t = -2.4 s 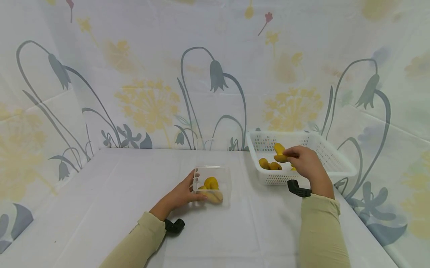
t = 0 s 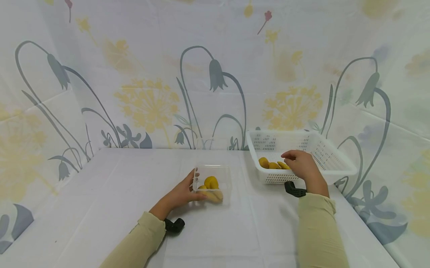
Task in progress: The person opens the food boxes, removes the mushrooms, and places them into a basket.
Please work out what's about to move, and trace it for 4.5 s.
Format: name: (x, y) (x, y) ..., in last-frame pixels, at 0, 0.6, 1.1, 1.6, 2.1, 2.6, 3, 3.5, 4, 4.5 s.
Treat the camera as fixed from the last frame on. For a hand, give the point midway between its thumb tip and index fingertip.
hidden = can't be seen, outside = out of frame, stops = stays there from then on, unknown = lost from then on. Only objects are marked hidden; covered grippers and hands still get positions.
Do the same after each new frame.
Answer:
right hand: (285, 158) (274, 156) (263, 155) (247, 161) (232, 168) (222, 176) (219, 180) (215, 183) stops

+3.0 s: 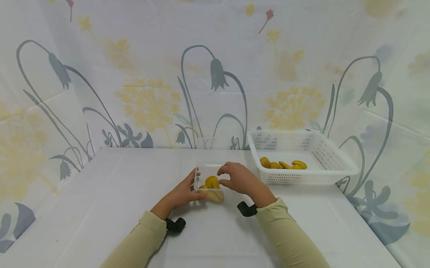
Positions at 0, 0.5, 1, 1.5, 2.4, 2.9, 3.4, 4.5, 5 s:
yellow mushroom: (212, 182) (212, 182) (211, 183) (209, 182) (209, 176) (215, 168) (221, 159) (251, 148) (259, 147)
right hand: (220, 180) (216, 182) (214, 184) (214, 184) (216, 176) (219, 169) (225, 161) (253, 148) (262, 146)

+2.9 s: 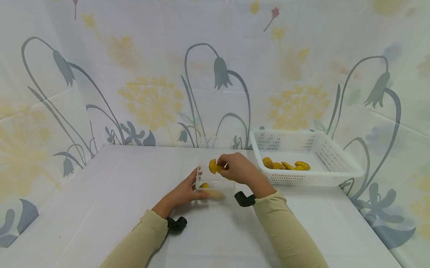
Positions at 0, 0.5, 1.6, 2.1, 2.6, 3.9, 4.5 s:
yellow mushroom: (217, 168) (224, 159) (254, 149) (263, 147) (267, 149) (260, 150) (259, 148)
right hand: (221, 169) (227, 161) (255, 149) (265, 147) (271, 149) (266, 151) (247, 156)

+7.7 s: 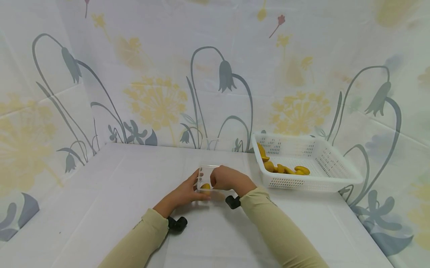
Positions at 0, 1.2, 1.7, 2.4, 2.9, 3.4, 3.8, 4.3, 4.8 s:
yellow mushroom: (211, 192) (210, 191) (209, 185) (213, 176) (220, 168) (232, 158) (243, 154) (255, 151) (265, 150)
right hand: (216, 187) (219, 188) (216, 185) (220, 177) (226, 170) (237, 160) (247, 157) (260, 153) (269, 152)

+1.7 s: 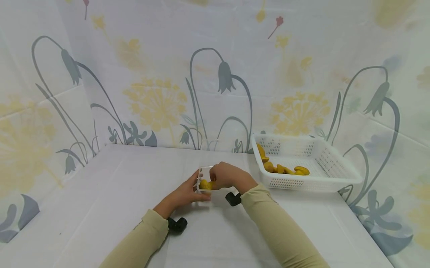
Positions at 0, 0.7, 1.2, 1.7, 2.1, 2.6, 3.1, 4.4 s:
yellow mushroom: (208, 185) (213, 177) (220, 168) (231, 159) (242, 155) (255, 152) (265, 151) (275, 158)
right hand: (216, 186) (220, 178) (226, 170) (236, 161) (247, 157) (259, 154) (269, 153) (281, 159)

